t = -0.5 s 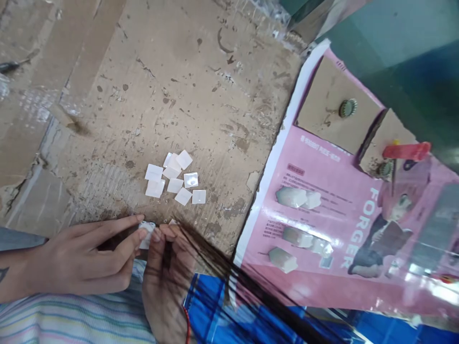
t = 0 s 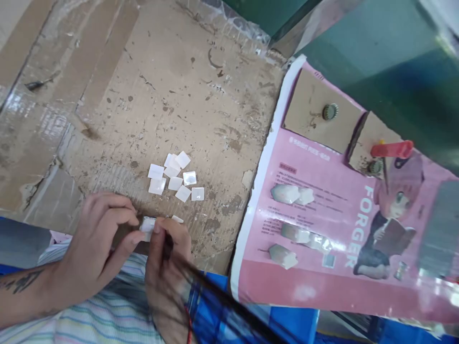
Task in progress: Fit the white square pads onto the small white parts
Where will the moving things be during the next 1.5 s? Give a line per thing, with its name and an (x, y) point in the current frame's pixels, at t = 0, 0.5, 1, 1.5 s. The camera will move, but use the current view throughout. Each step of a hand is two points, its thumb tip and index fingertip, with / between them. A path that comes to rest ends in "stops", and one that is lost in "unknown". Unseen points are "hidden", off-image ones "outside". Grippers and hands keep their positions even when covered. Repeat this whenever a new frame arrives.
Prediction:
left hand: (131, 223)/(137, 224) (142, 211)/(143, 223) (141, 212)/(142, 222) (125, 222)/(136, 199)
right hand: (161, 227)/(148, 227) (161, 226)/(151, 229) (162, 227)/(151, 229) (171, 235)/(167, 221)

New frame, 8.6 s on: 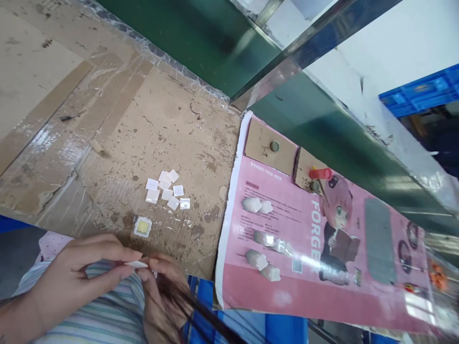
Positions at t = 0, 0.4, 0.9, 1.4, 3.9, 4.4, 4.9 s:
white square pad: (136, 264) (134, 262) (138, 262) (143, 246) (147, 243) (146, 242) (144, 236)
left hand: (125, 266)/(137, 257) (126, 256)/(120, 258) (130, 252)/(128, 256) (132, 236)/(143, 216) unknown
right hand: (143, 270)/(140, 266) (141, 275)/(138, 269) (140, 268)/(137, 261) (150, 255)/(146, 241) (151, 255)/(147, 230) (142, 266)/(136, 239) (153, 258)/(139, 237)

